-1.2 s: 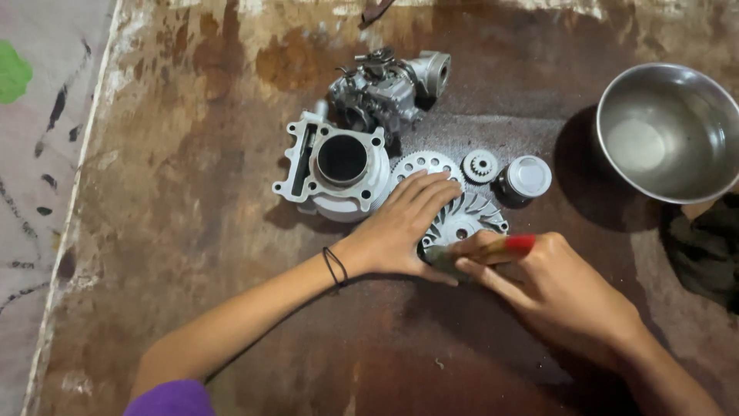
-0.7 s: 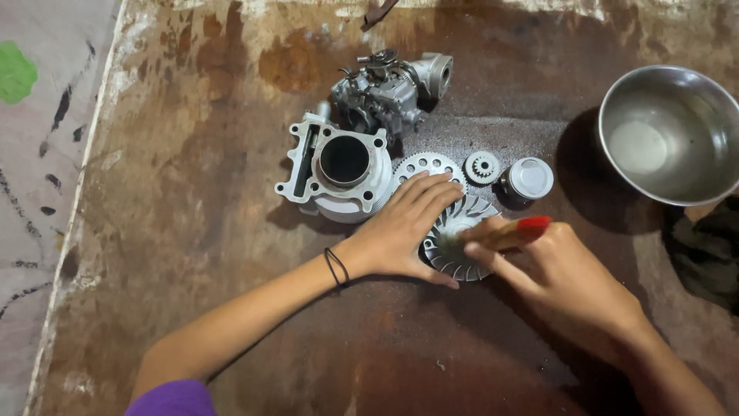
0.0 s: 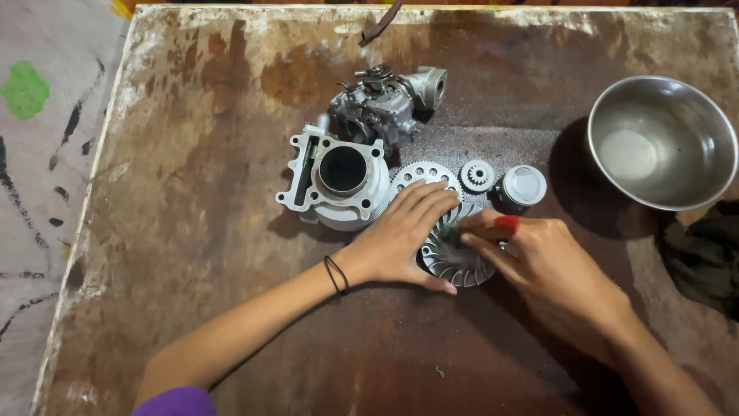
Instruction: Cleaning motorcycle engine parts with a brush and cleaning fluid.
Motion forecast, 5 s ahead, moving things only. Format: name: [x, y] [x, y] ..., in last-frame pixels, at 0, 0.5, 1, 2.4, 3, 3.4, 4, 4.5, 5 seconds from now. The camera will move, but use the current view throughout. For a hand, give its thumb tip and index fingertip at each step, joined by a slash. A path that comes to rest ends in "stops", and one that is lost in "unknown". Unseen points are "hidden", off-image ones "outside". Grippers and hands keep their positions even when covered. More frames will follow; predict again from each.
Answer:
wooden brush with red-tipped handle: [483, 229] [481, 242] [478, 255] [479, 256] [489, 240] [485, 242] [478, 243] [473, 250] [473, 255]
right hand: [470, 254]/[458, 237] [466, 270]/[448, 250] [467, 269]/[448, 245] [469, 265]/[450, 241] [463, 253]/[451, 232] [460, 260]/[449, 240] [460, 257]/[452, 234] [460, 267]/[446, 244] [457, 267]/[442, 240]

